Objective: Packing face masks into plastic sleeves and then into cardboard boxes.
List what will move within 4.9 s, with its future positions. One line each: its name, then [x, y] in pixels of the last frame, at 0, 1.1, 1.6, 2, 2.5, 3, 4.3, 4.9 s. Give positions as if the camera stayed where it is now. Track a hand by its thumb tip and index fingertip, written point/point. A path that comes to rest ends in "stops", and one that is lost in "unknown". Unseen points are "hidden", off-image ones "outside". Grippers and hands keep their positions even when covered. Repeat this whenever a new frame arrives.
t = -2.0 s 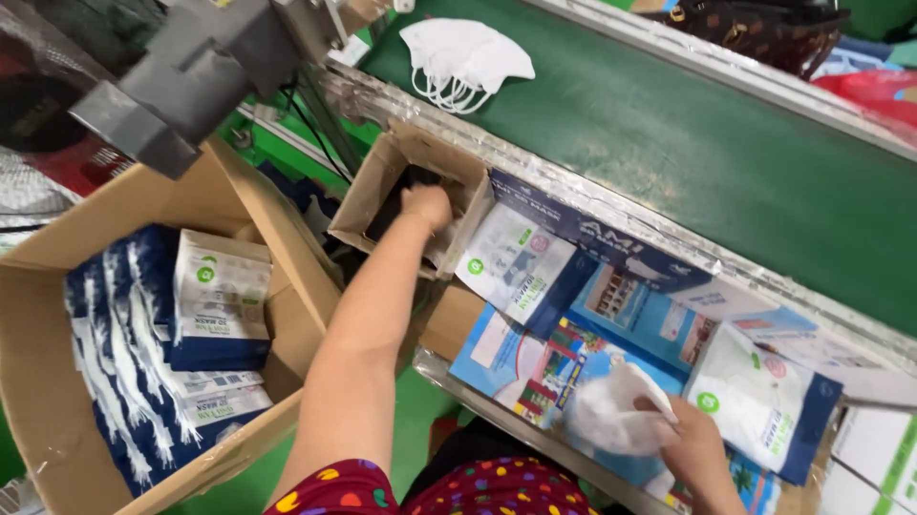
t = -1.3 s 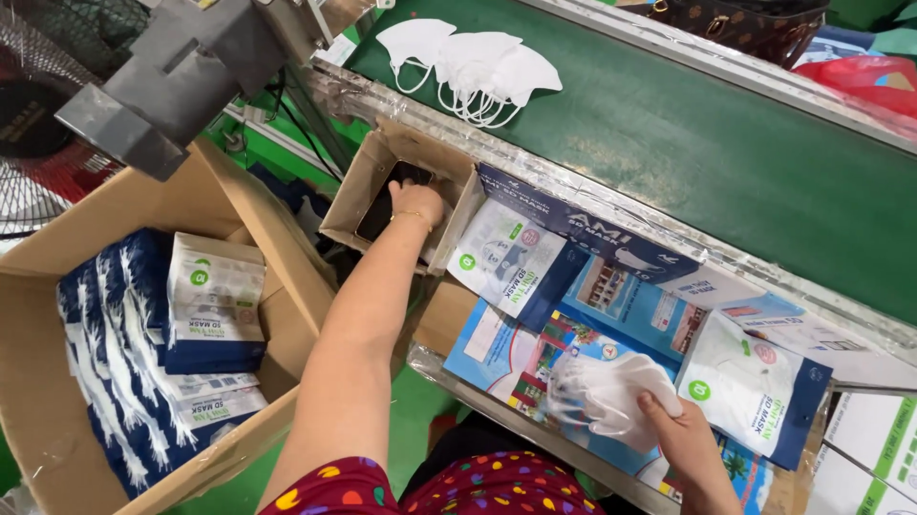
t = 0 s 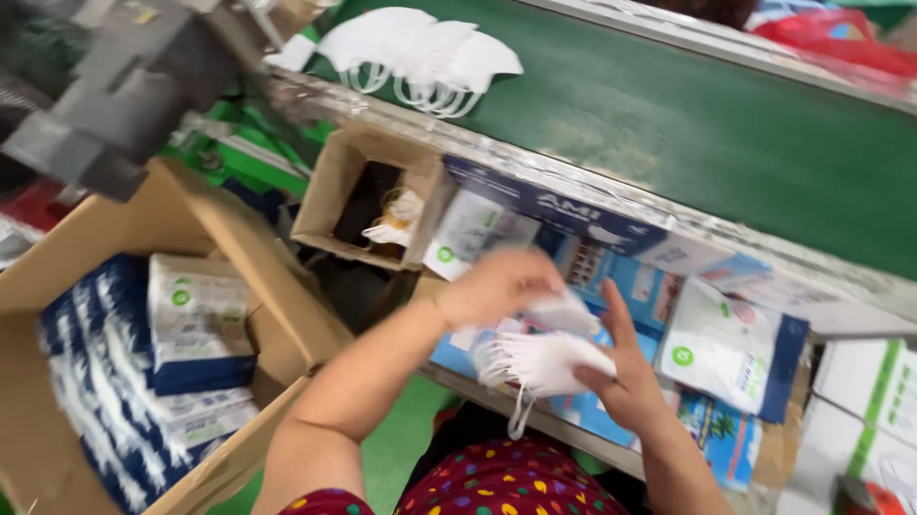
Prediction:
stack of white face masks: [552, 360] [575, 339] [591, 320] [588, 340] hidden hidden hidden hidden
stack of white face masks: [461, 64] [461, 64] [461, 64] [461, 64] [461, 64] [461, 64] [453, 72] [611, 311]
white and navy plastic mask sleeve: [484, 239] [460, 249] [510, 298] [546, 370] [554, 362] [553, 388] [704, 348] [720, 360]
left hand: [540, 276]/[546, 276] [502, 265]/[496, 259] [555, 331]/[546, 329] [569, 312]/[566, 308] [573, 314]/[564, 309] [582, 362]/[582, 352] [454, 108]/[423, 56] [552, 324]/[564, 317]
right hand: [577, 358]/[576, 338] [573, 354]/[576, 334] [572, 331]/[574, 322] [572, 366]/[574, 343] [575, 370]/[579, 351] [576, 373]/[576, 368] [680, 355]/[708, 331] [619, 356]/[653, 315]

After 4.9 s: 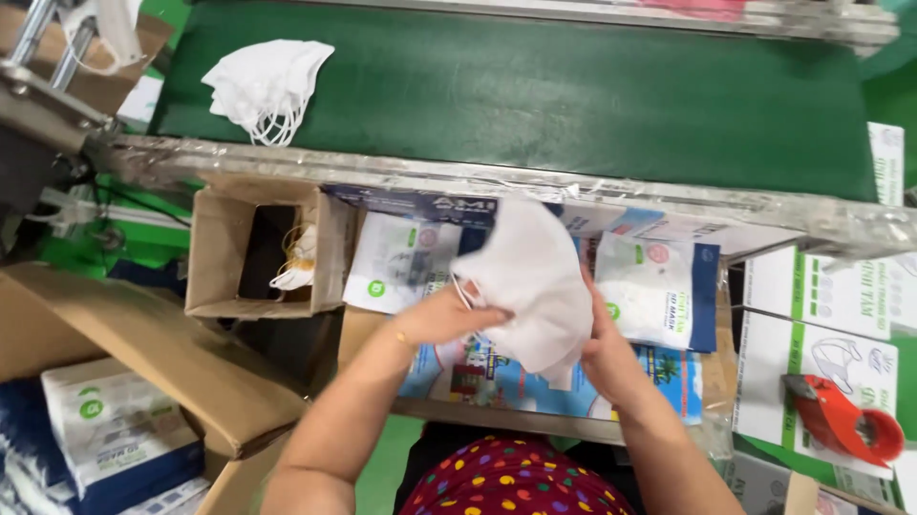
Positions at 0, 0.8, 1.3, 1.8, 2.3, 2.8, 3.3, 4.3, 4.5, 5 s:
stack of white face masks: [533, 286] [535, 325] [539, 334] [603, 365] [503, 357] [542, 330] hidden hidden hidden hidden
stack of white face masks: [269, 82] [269, 82] [269, 82] [269, 82] [269, 82] [269, 82] [269, 82] [269, 82] [269, 82] [312, 98]
white and navy plastic mask sleeve: [413, 262] [413, 262] [413, 262] [406, 270] [432, 273] [495, 345] [511, 368] [667, 302] [660, 294] [660, 294]
left hand: [495, 310]/[506, 298] [518, 346]/[517, 270] [525, 343]/[539, 284] [453, 289]/[449, 270] [472, 301]/[462, 297] [498, 319]/[498, 307] [521, 322]/[516, 318] [511, 325]/[515, 315] [506, 318]/[509, 307] [346, 137]/[285, 76]
right hand: [564, 321]/[587, 270] [525, 352]/[539, 314] [521, 349]/[541, 296] [569, 349]/[561, 339] [512, 364]/[515, 334] [522, 350]/[515, 338] [529, 378]/[526, 364] [710, 300]/[719, 300] [648, 316]/[669, 290] [619, 313]/[636, 278]

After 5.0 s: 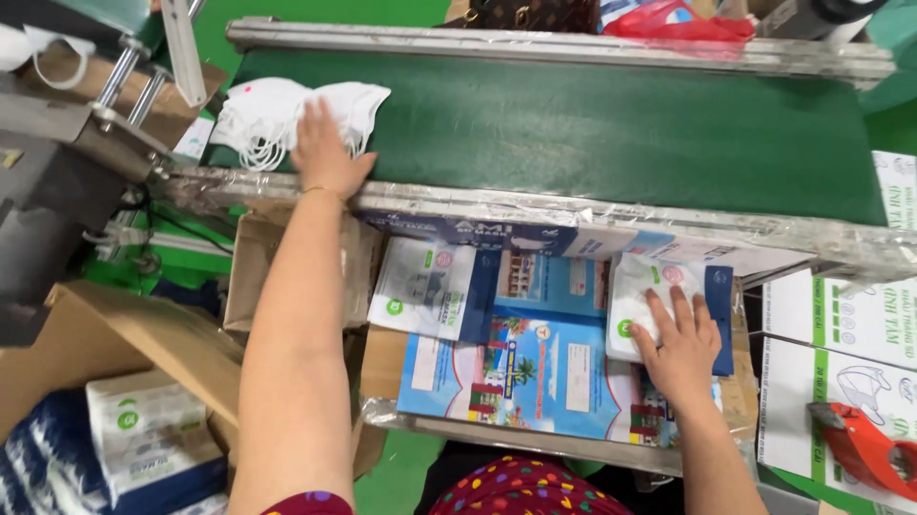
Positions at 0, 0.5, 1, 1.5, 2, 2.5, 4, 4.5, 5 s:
stack of white face masks: [348, 114] [371, 98] [546, 301] [537, 338] [565, 391] [524, 339] hidden hidden hidden
white and navy plastic mask sleeve: [669, 310] [669, 310] [669, 310] [669, 310] [669, 310] [669, 310] [669, 310] [665, 337] [661, 362]
white and navy plastic mask sleeve: [433, 289] [433, 289] [433, 289] [433, 289] [420, 280] [426, 281] [531, 394] [666, 301] [661, 347]
left hand: [373, 153]/[321, 97] [365, 138]/[369, 129] [500, 320]/[493, 286] [520, 362]/[535, 293] [468, 299]/[471, 276] [465, 278]/[455, 282] [536, 355]/[534, 346] [613, 308]/[585, 270] [591, 371]/[600, 327]
right hand: [632, 329]/[649, 294] [643, 318]/[663, 286] [550, 326]/[558, 296] [519, 361]/[545, 315] [585, 366]/[571, 359] [543, 361]/[532, 344] [543, 368]/[541, 365] [706, 301]/[710, 292] [642, 425]/[699, 377]

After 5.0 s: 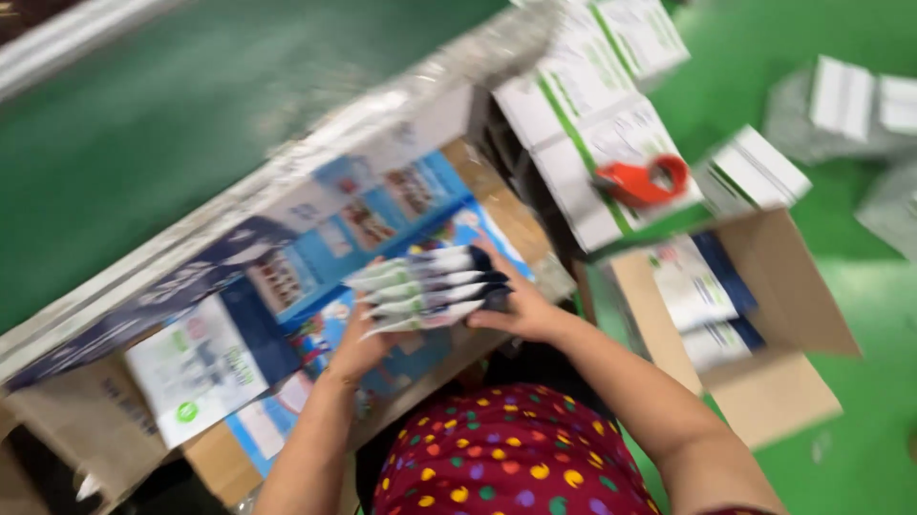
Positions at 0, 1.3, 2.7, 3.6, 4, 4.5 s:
stack of white face masks: hidden hidden [95, 275] [345, 279] [352, 298] [351, 324]
white and navy plastic mask sleeve: [420, 263] [721, 292] hidden hidden hidden hidden
left hand: [404, 316]/[388, 269] [485, 345]/[488, 319] [169, 304]/[172, 286] [331, 329]/[261, 285] [377, 333]/[343, 284] [363, 340]/[339, 303]
right hand: [473, 320]/[478, 249] [677, 310]/[708, 281] [336, 295]/[316, 243] [388, 298]/[385, 242] [385, 327]/[372, 262] [393, 318]/[380, 301]

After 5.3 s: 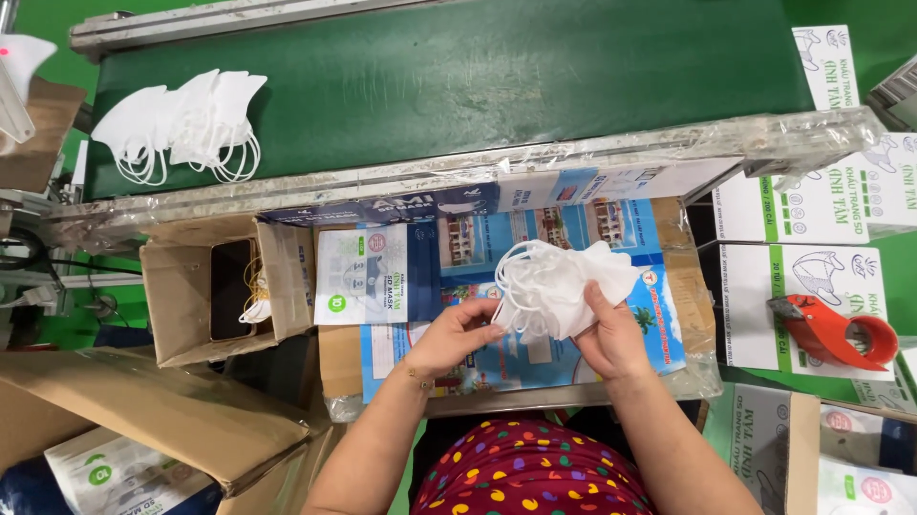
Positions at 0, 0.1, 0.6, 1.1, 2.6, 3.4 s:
stack of white face masks: [566, 288] [564, 288] [533, 371] [519, 310] [525, 265] hidden
white and navy plastic mask sleeve: [375, 273] [375, 273] [375, 273] [375, 273] [441, 265] [477, 303]
left hand: [499, 327]/[508, 312] [498, 332]/[510, 314] [469, 300]/[478, 296] [502, 338]/[509, 273] [490, 273]/[481, 277] [473, 264]/[471, 261]
right hand: [593, 283]/[580, 262] [594, 283]/[582, 264] [557, 347]/[546, 309] [520, 342]/[534, 276] [510, 296]/[507, 288] [525, 305]/[526, 287]

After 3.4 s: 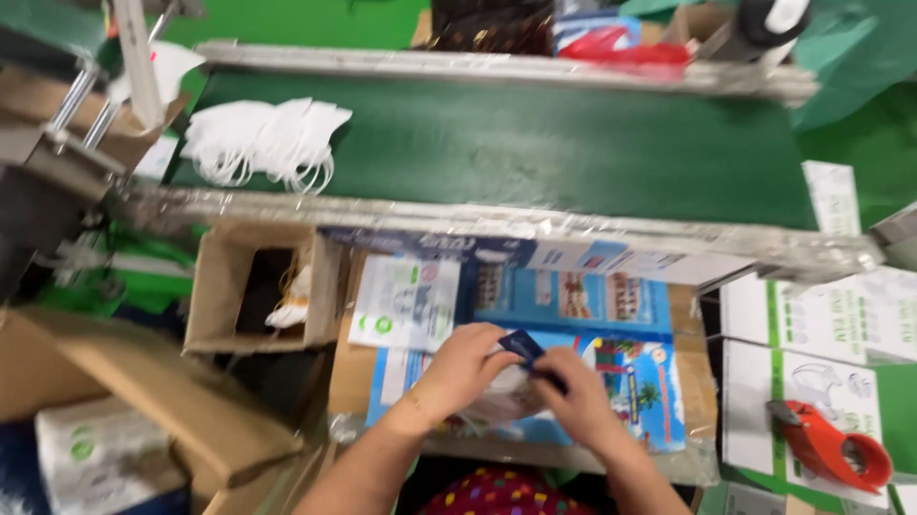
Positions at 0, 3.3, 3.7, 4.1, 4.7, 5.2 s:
stack of white face masks: [304, 139] [304, 139] [304, 139] [304, 139] [363, 137] [508, 351]
white and navy plastic mask sleeve: [502, 381] [585, 337] stops
left hand: [495, 340]/[492, 337] outside/[222, 498] [308, 510]/[297, 479] [422, 306]/[409, 270] [370, 169]/[367, 155] [474, 379]/[463, 317]
right hand: [529, 387]/[532, 369] [819, 496]/[850, 436] [674, 454]/[707, 396] [580, 374]/[580, 345] [534, 392]/[539, 371] [527, 382]/[534, 350]

